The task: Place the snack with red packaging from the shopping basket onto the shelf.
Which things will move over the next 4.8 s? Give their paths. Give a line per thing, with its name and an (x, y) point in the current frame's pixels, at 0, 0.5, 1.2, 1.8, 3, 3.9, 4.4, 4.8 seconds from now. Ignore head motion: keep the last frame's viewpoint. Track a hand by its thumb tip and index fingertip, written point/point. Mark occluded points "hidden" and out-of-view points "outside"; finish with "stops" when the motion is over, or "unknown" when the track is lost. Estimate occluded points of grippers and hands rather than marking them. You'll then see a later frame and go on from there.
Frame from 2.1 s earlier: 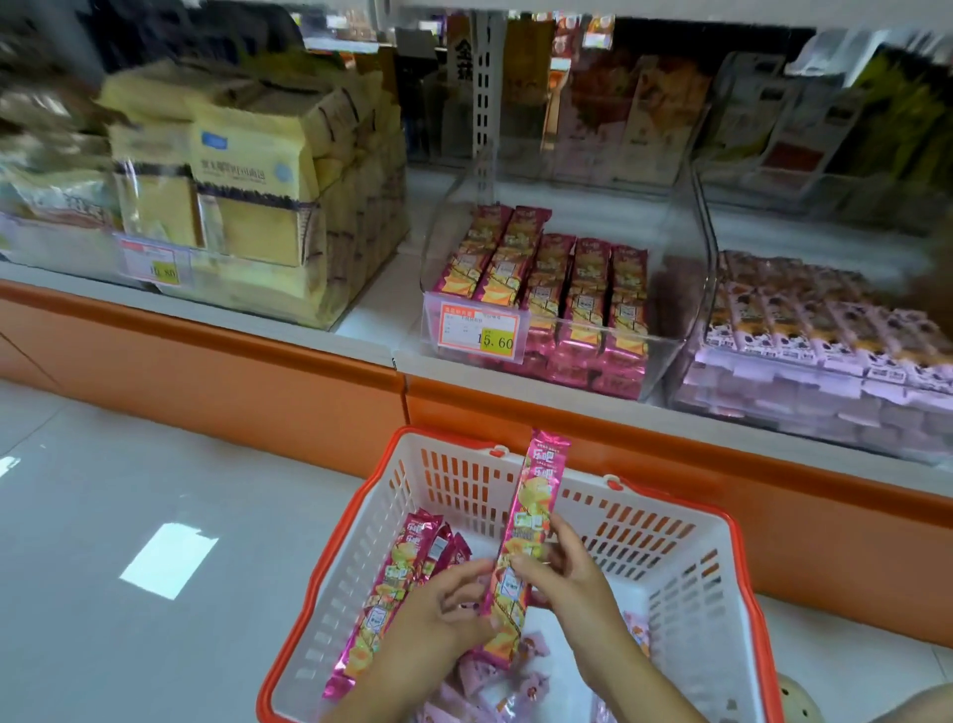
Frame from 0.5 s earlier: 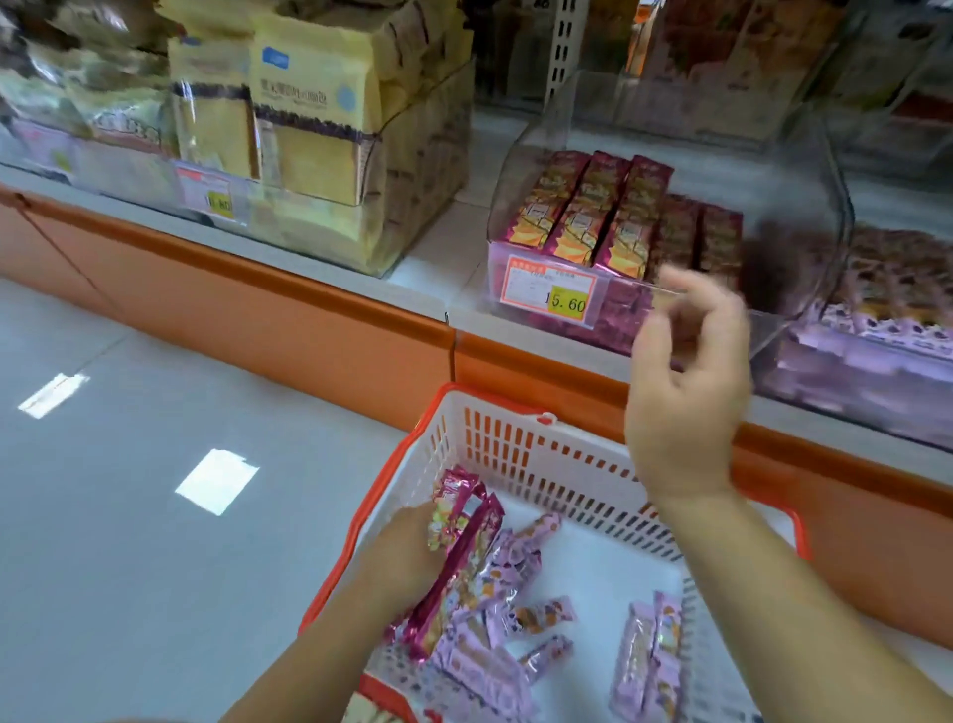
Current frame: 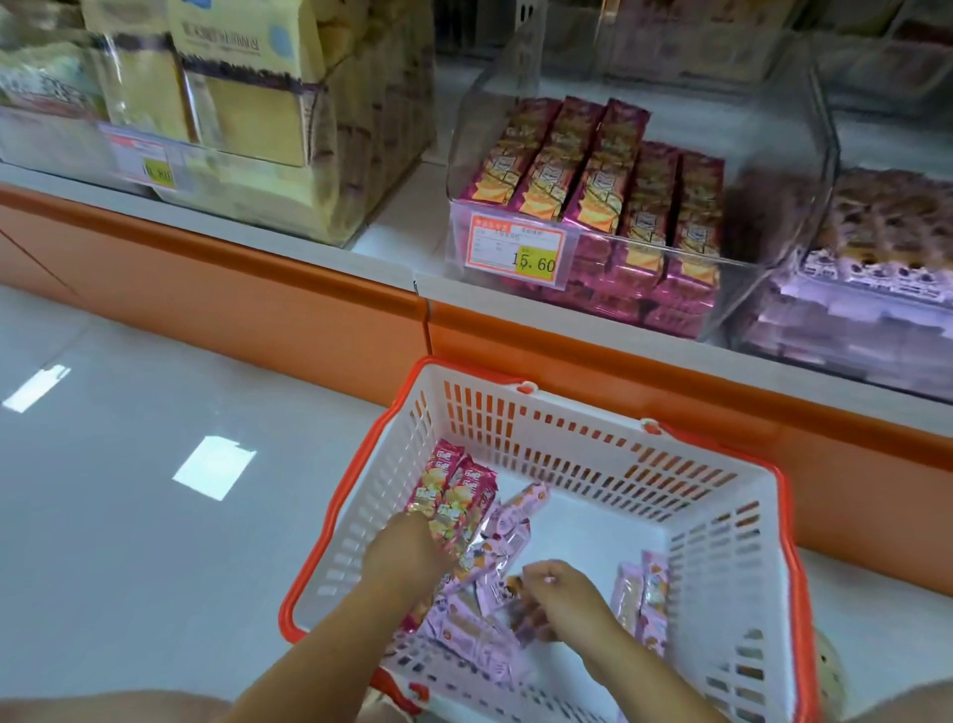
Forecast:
long magenta-red snack pack: (451, 522) (542, 538) (603, 375) (654, 171) stops
long magenta-red snack pack: hidden (467, 521) (467, 521) hidden (465, 540) (530, 498) (652, 418) (741, 191)
left hand: (446, 553)/(431, 532) (527, 585)/(525, 535) (500, 379)/(496, 341) (465, 211)/(441, 153) (446, 570)/(450, 537) (533, 543)/(531, 504) (646, 435)/(628, 430) (699, 162)/(705, 132)
right hand: (524, 578)/(522, 588) (550, 518)/(555, 494) (596, 381)/(636, 291) (649, 172)/(677, 151) (567, 587)/(559, 588) (530, 577)/(549, 506) (768, 471)/(767, 442) (825, 211)/(822, 195)

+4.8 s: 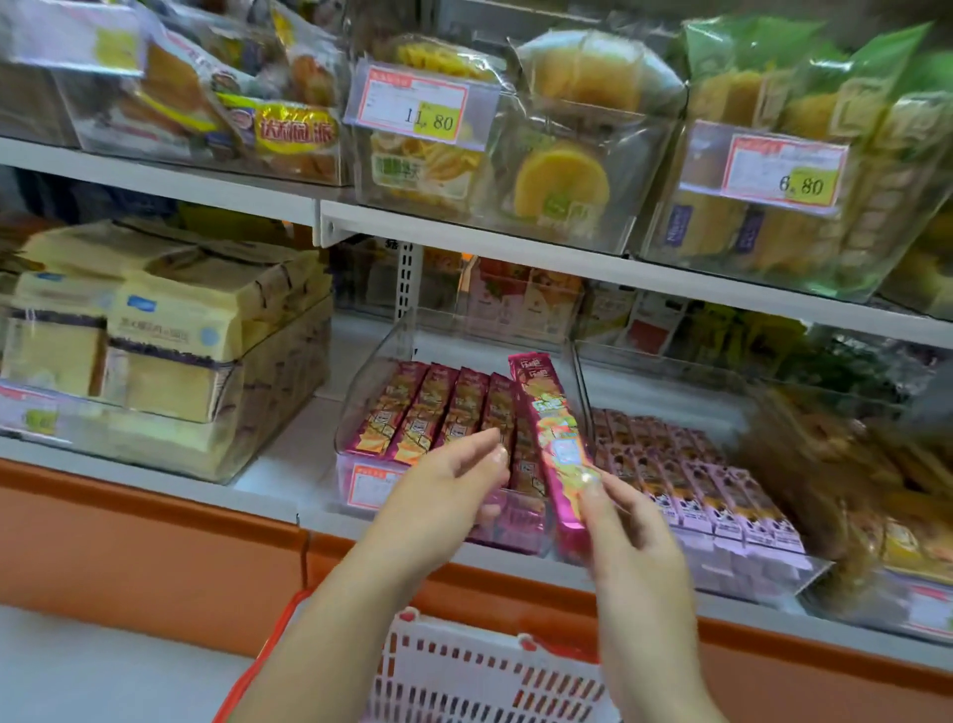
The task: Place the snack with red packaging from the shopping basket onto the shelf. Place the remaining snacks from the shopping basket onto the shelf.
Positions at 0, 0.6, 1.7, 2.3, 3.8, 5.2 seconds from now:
long magenta-red snack pack: (552, 437) (540, 438) (533, 420) stops
small pale pink snack bar: hidden hidden outside outside (592, 399) hidden
left hand: (506, 448)/(510, 424) (513, 454)/(531, 430) outside outside (613, 430)/(609, 382) outside
right hand: (578, 482)/(575, 471) (545, 472)/(538, 465) outside outside (578, 409)/(588, 413) outside

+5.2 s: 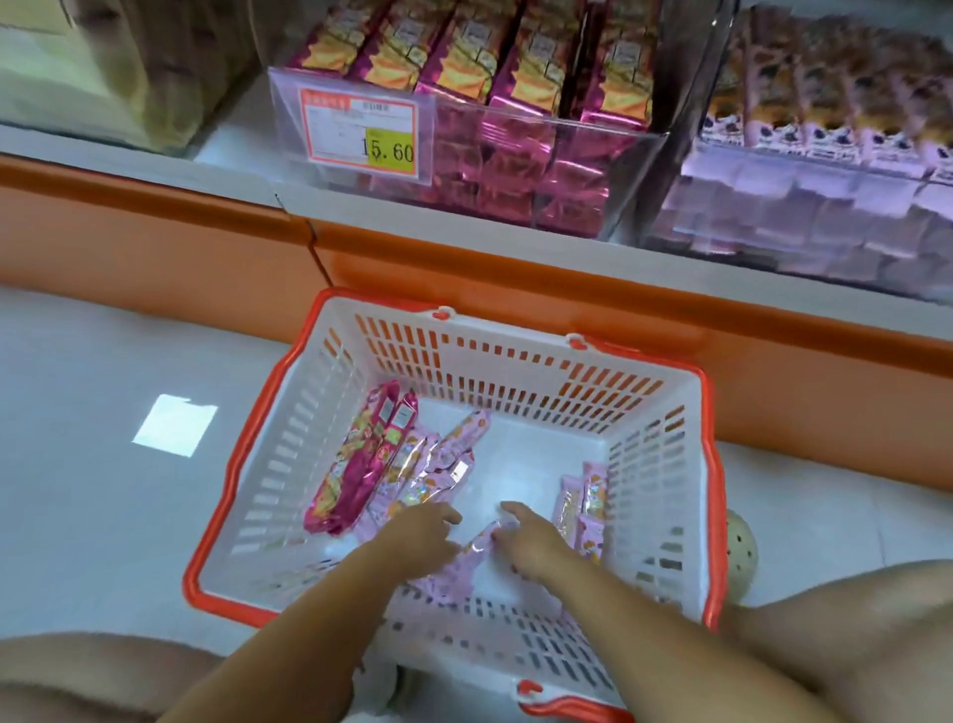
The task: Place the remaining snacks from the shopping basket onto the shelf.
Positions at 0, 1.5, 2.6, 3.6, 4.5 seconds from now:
small pale pink snack bar: (479, 546) (608, 410) outside hidden outside
small pale pink snack bar: (429, 487) hidden hidden (432, 485) (524, 475)
left hand: (454, 539)/(456, 513) (579, 467)/(595, 397) outside (402, 511)/(399, 496) (511, 508)/(517, 472)
right hand: (498, 527)/(501, 504) (593, 425)/(614, 373) outside/(766, 3) (524, 485)/(518, 486) (537, 457)/(547, 452)

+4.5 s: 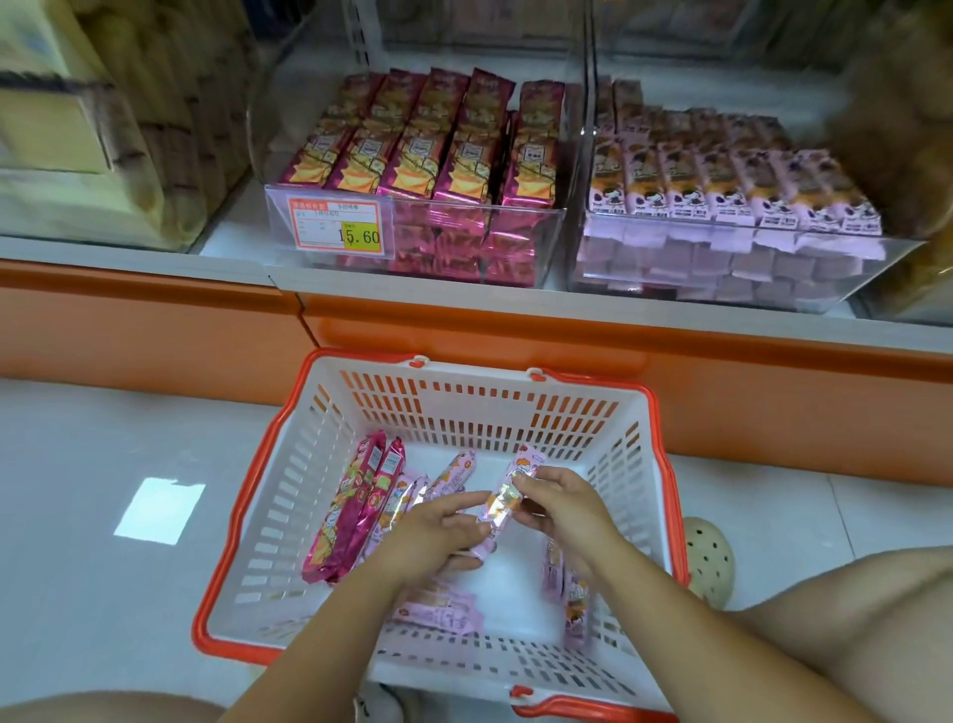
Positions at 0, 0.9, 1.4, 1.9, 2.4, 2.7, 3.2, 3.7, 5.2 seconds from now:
small pale pink snack bar: (503, 499) (776, 24) (662, 101) (670, 103) stops
small pale pink snack bar: (451, 477) (451, 477) (451, 477) (451, 477) (451, 477) (451, 477) (471, 493) (495, 515) (656, 198)
left hand: (492, 529)/(496, 496) (614, 86)/(609, 23) (610, 97)/(613, 29) (498, 250)/(513, 234) (437, 494)/(426, 479) (438, 500)/(438, 492) (469, 522)/(448, 516) (488, 534)/(473, 527) (624, 288)/(615, 205)
right hand: (513, 481)/(523, 477) (746, 50)/(790, 4) (652, 107)/(665, 124) outside (540, 493)/(536, 484) (537, 512)/(532, 502) (527, 541)/(520, 533) (540, 531)/(535, 526) (645, 241)/(665, 163)

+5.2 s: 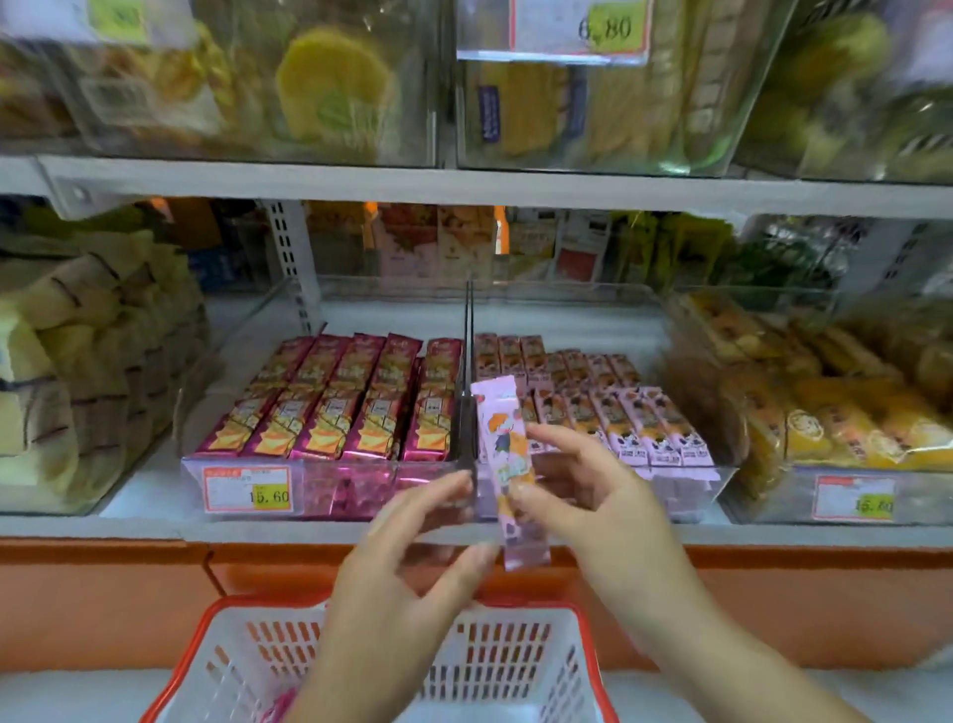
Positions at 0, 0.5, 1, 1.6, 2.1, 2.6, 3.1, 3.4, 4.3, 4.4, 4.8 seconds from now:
small pale pink snack bar: (509, 471) (593, 317) (561, 354) hidden hidden hidden (562, 356) stops
small pale pink snack bar: outside outside outside outside outside outside outside (458, 693) (593, 345) (584, 355) (584, 353)
left hand: (496, 550)/(481, 476) (482, 363)/(473, 320) (485, 364)/(478, 325) outside outside outside outside outside/(461, 692) (494, 364)/(484, 311) (495, 366)/(487, 311) (410, 400)/(413, 353)
right hand: (516, 495)/(517, 436) (585, 320)/(601, 297) (559, 348)/(568, 350) (467, 684)/(451, 669) outside outside outside/(468, 714) (461, 704)/(472, 645) (592, 340)/(600, 336) (587, 355)/(590, 355) (598, 292)/(591, 268)

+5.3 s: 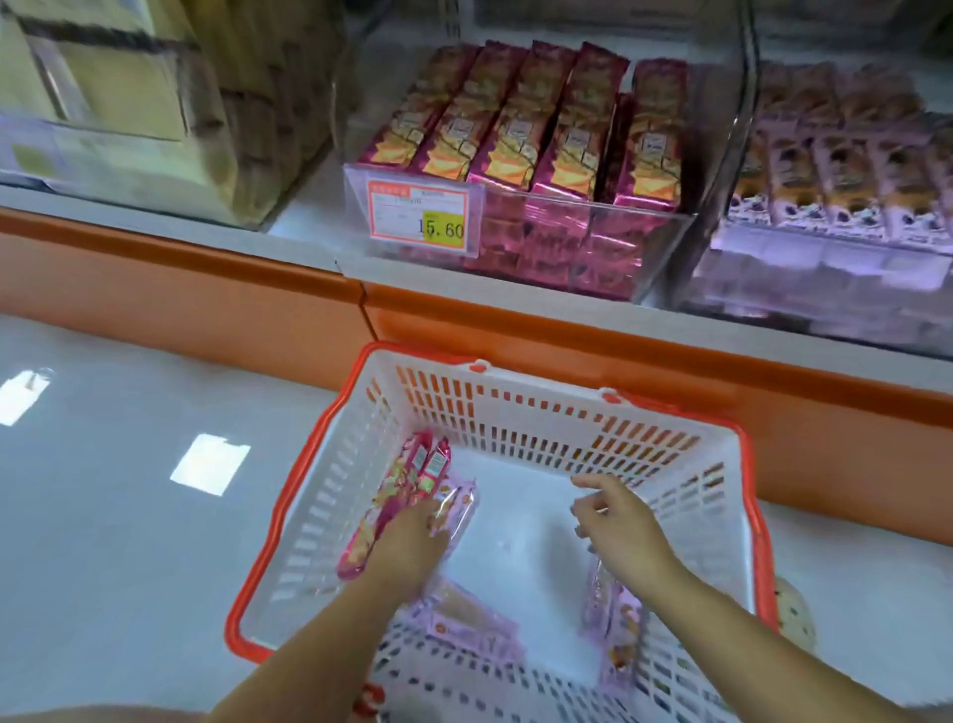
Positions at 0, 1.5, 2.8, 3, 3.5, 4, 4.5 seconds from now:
small pale pink snack bar: (439, 510) (601, 509) (940, 114) outside hidden hidden hidden
small pale pink snack bar: (460, 514) (460, 514) (460, 514) (460, 514) (460, 514) (459, 518) (549, 521)
left hand: (444, 530)/(441, 521) (575, 560)/(572, 521) (803, 64)/outside (799, 54)/outside (444, 449)/(458, 429) (454, 539)/(451, 519) (556, 531)/(560, 516)
right hand: (577, 505)/(569, 486) (608, 497)/(596, 481) outside/(950, 125) outside (611, 450)/(596, 429) (587, 549)/(577, 538) (563, 526)/(556, 506)

